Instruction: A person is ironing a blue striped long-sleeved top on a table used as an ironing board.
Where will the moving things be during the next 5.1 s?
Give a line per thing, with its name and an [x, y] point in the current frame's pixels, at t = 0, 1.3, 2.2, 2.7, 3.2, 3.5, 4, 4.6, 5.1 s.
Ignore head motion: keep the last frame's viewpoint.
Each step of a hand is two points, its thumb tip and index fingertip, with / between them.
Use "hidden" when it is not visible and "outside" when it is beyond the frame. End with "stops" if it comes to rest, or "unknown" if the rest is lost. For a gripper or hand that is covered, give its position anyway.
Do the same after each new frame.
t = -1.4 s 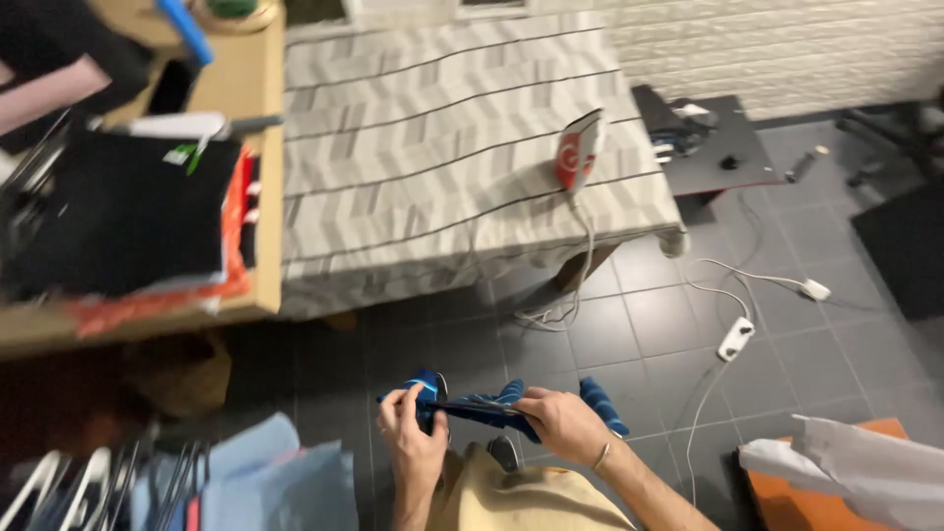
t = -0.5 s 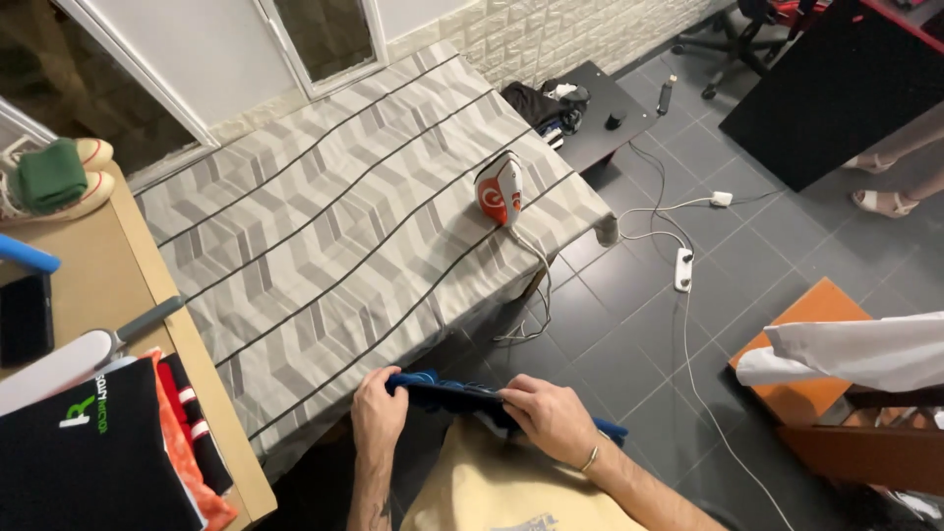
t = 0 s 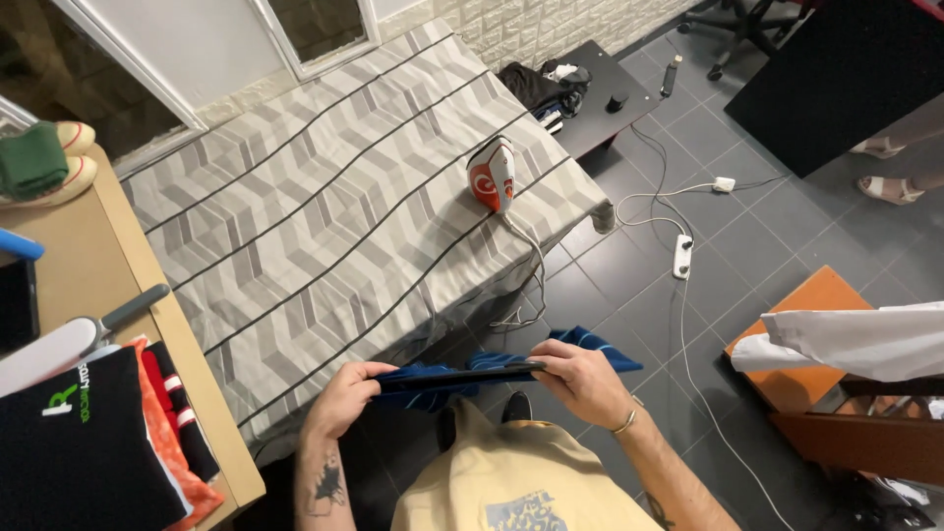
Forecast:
blue striped long-sleeved top: [479, 378] [526, 394] [513, 383] [500, 364] [527, 358] [548, 342] [537, 377] [425, 425] [387, 426]
black clothes hanger: [494, 375] [473, 339] [469, 346] [451, 350] [441, 350] [346, 309] outside outside outside
left hand: [377, 391]/[404, 373] [459, 378]/[446, 320] [431, 375]/[430, 328] [416, 412]/[390, 364] [411, 424]/[373, 370] [340, 443]/[266, 428] [37, 521]/outside outside outside
right hand: [535, 369]/[531, 369] [517, 346]/[503, 339] [525, 350]/[531, 334] [538, 320]/[527, 311] [554, 270]/[560, 274] [586, 257]/[581, 248] [532, 331]/[530, 333] [439, 383]/[445, 389] [418, 385]/[424, 391]

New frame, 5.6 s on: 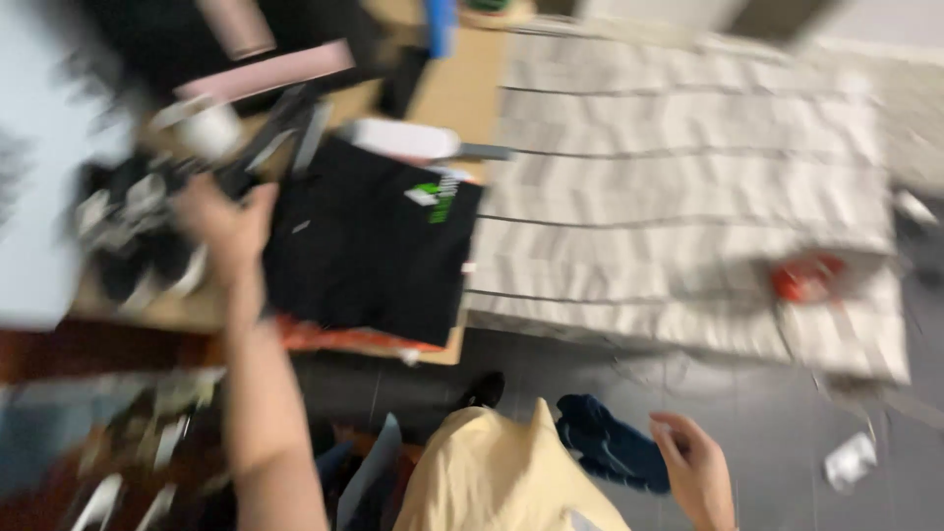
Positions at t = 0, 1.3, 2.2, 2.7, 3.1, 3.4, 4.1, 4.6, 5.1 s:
blue striped long-sleeved top: [612, 444] outside [709, 499] [736, 463] [750, 455] [771, 465] [780, 465] [774, 470] [809, 439]
left hand: [265, 188]/[212, 176] [671, 491]/[662, 485] [666, 434]/[708, 418] [701, 392]/[709, 392] [719, 367]/[727, 374] [704, 363]/[692, 350] [697, 311]/[688, 303] [667, 309]/[676, 304] [670, 279]/[664, 266]
right hand: [656, 425]/[649, 427] outside outside outside outside outside outside outside outside

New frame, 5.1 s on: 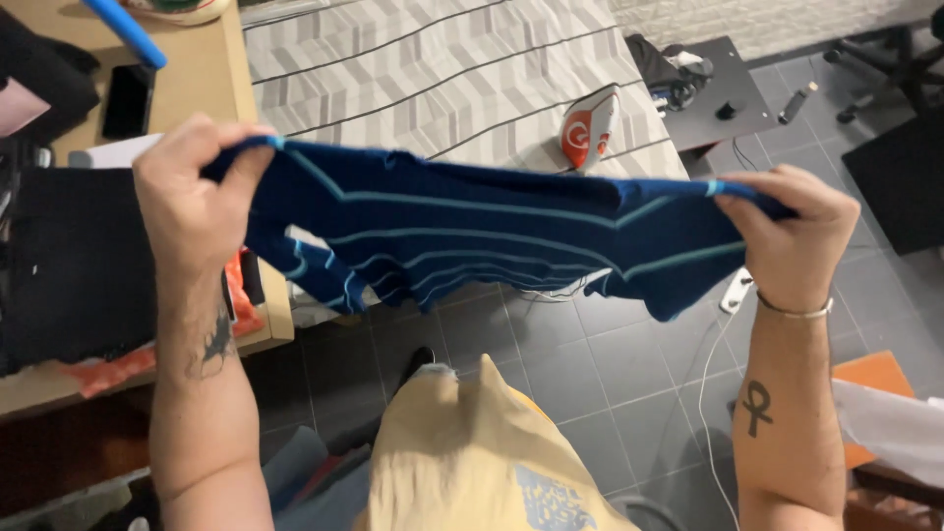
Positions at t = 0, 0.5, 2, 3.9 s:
blue striped long-sleeved top: [479, 229] [437, 125] [427, 135] outside
left hand: [276, 136]/[271, 129] [238, 16]/[230, 16] [391, 241]/[387, 223] outside
right hand: [722, 188]/[723, 182] [657, 27]/[662, 24] [528, 191]/[522, 179] unknown

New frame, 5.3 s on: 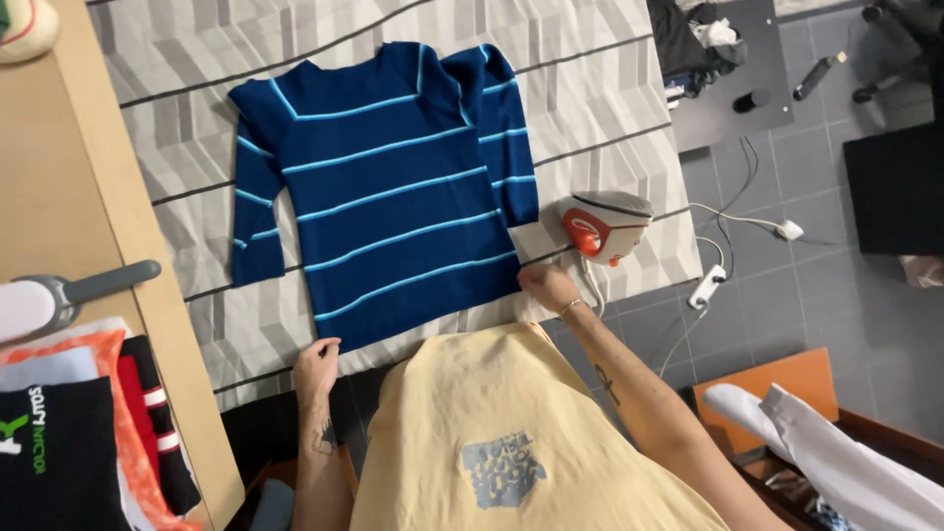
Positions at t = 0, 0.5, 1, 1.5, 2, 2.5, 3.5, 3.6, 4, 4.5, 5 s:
blue striped long-sleeved top: [395, 192] [397, 196] [390, 191] [389, 176] [391, 170] [395, 175] [383, 206] [380, 203] [375, 182] stops
left hand: [334, 342]/[339, 339] [363, 315]/[368, 311] [449, 233]/[455, 228] [487, 210]/[482, 199] [451, 56]/[453, 41] [455, 67]/[450, 53] [252, 228]/[202, 229] [256, 224]/[221, 228] [178, 218]/[182, 219] [180, 248]/[176, 255] [195, 234]/[199, 242]
right hand: [521, 280]/[517, 275] [516, 185]/[542, 171] [585, 67]/[586, 62] outside [690, 29]/[688, 30] [681, 63]/[689, 59] [480, 190]/[477, 163] [439, 205]/[435, 167] [425, 213]/[419, 178] stops

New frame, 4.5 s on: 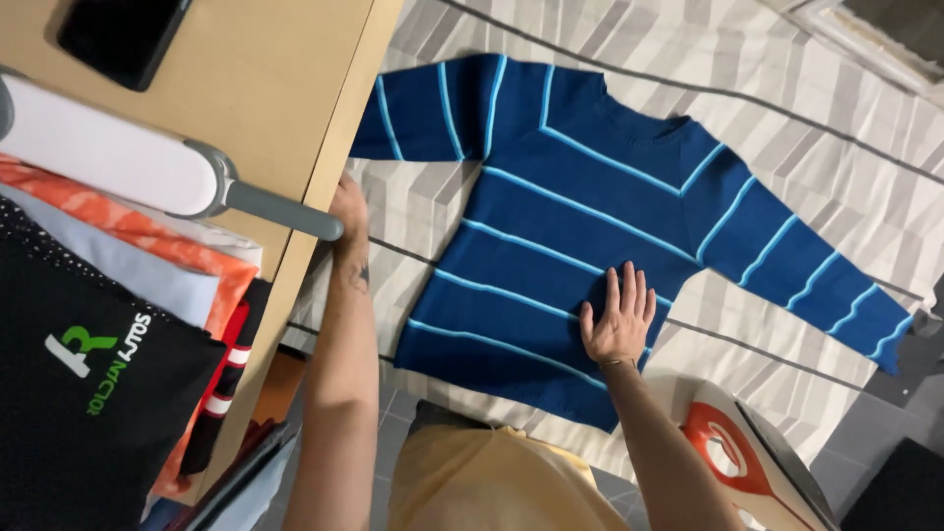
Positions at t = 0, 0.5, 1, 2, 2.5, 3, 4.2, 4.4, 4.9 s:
blue striped long-sleeved top: [568, 248] [564, 249] [560, 250] [551, 248] [554, 247] [546, 250] [555, 243] stops
left hand: [333, 164]/[323, 167] [349, 148]/[344, 153] [450, 186]/[431, 174] [473, 204]/[441, 188] [436, 294]/[412, 276] [412, 342]/[392, 324] [396, 145]/[390, 147] [412, 126]/[418, 104] [371, 101]/[353, 55]
right hand: [584, 307]/[610, 270] [583, 305]/[610, 269] [581, 305]/[607, 268] [577, 306]/[603, 270] [585, 382]/[609, 355] [612, 415]/[628, 410] [536, 374]/[553, 340] stops

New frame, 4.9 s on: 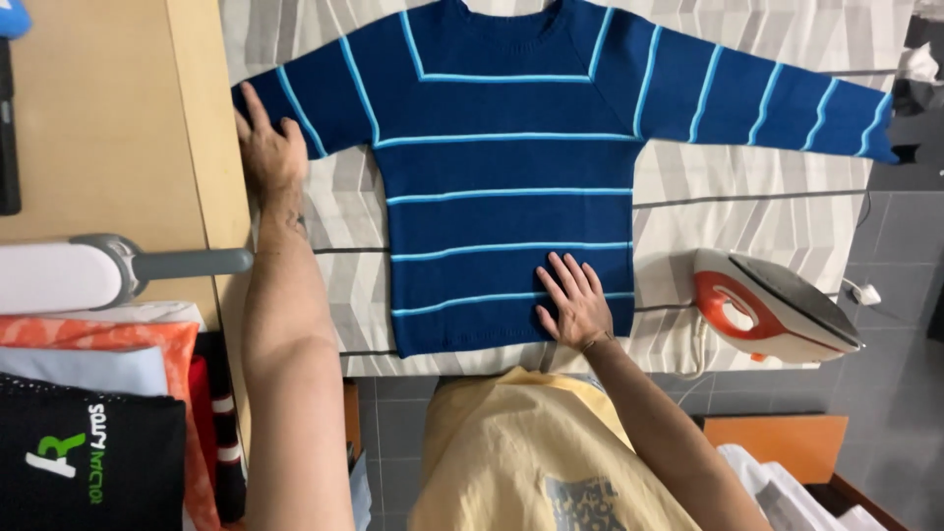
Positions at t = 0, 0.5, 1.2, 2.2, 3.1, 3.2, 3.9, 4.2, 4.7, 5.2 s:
red and white iron: [769, 307] [769, 307] [769, 307] [769, 307] [784, 310] [804, 312] [551, 233] [504, 291] [510, 345] [523, 226]
left hand: [277, 120]/[238, 83] [251, 161]/[249, 142] [249, 146]/[251, 148] [482, 256]/[456, 219] [455, 371]/[460, 339] [457, 371]/[458, 340] [426, 332]/[413, 316] [420, 334]/[415, 330] [409, 344]/[407, 340] [411, 343]/[398, 350]
right hand: [538, 308]/[538, 267] [543, 307]/[542, 267] [546, 307]/[546, 267] [581, 295]/[614, 258] [736, 314]/[763, 307] [765, 308]/[795, 298] [534, 209]/[555, 184] [493, 295]/[489, 253] [513, 335]/[510, 290] [506, 204]/[525, 181]

